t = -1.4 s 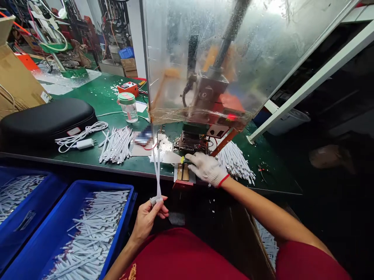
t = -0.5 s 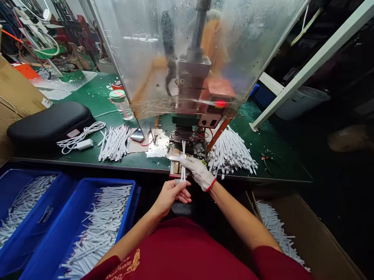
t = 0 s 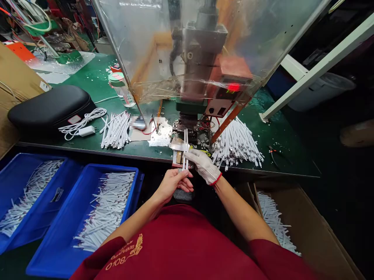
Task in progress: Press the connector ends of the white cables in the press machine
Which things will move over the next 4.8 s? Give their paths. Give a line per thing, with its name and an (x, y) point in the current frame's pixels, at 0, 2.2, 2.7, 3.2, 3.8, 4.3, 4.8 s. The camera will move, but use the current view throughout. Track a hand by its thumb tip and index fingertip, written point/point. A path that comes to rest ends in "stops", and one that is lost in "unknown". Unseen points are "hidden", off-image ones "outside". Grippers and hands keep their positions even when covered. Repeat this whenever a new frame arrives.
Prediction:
pair of short white cables: (185, 152) hidden (188, 156) (187, 152) (186, 155) (178, 191) (175, 195)

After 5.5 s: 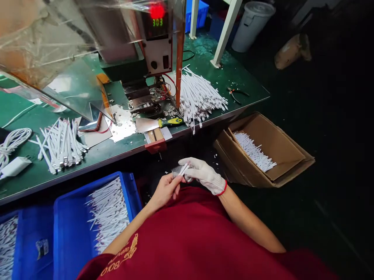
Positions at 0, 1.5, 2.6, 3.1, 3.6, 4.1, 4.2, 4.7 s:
pair of short white cables: (181, 173) (181, 188) (168, 201) (172, 212) (171, 218) (164, 214) (163, 213) (164, 210)
black and orange cutting pliers: (234, 93) (234, 93) hidden (182, 202) (181, 210) (178, 213) (178, 211) (179, 209)
left hand: (182, 175)/(184, 181) (183, 181)/(183, 178) (168, 203)/(167, 195) (174, 213)/(172, 200) (170, 221)/(170, 207) (170, 224)/(167, 213) (169, 224)/(166, 212) (167, 222)/(166, 208)
right hand: (186, 171)/(180, 164) (192, 164)/(192, 169) unknown

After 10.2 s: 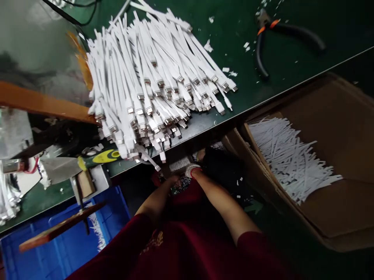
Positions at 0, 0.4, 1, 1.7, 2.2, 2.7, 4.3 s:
pair of short white cables: hidden (165, 188) (140, 220) (154, 156) (120, 221) (25, 249) (18, 213)

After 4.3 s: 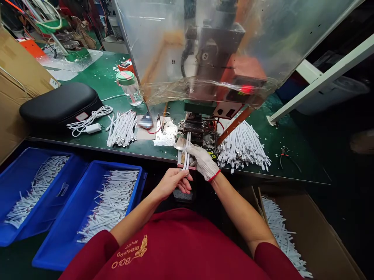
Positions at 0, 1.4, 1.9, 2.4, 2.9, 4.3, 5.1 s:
pair of short white cables: (187, 152) (187, 156) (187, 155) (187, 155) (188, 159) hidden (257, 128)
left hand: (190, 170)/(192, 181) (190, 165)/(195, 177) (190, 163)/(196, 176) (190, 164)/(196, 178) (189, 174)/(194, 185) (128, 140)/(119, 142) (176, 189)/(177, 188)
right hand: (186, 148)/(186, 153) (185, 135)/(184, 137) (186, 133)/(185, 137) (187, 133)/(185, 137) (187, 136)/(186, 139) (243, 150)/(242, 154) (248, 136)/(250, 141)

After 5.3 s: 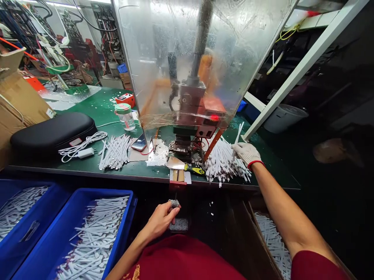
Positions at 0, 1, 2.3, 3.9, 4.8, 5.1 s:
pair of short white cables: (237, 138) (185, 178) (154, 184) (152, 184) (181, 171) (184, 170)
scraper with yellow-green handle: (186, 166) (186, 166) (206, 158) (204, 153) (185, 165) (185, 165)
left hand: (179, 207)/(180, 210) (178, 204)/(178, 212) (157, 202)/(160, 204) (155, 202)/(158, 205) (183, 194)/(187, 199) (187, 188)/(189, 194)
right hand: (234, 145)/(235, 150) (178, 181)/(180, 189) (209, 163)/(212, 158) (207, 153)/(209, 153) (182, 170)/(185, 181) (183, 168)/(185, 175)

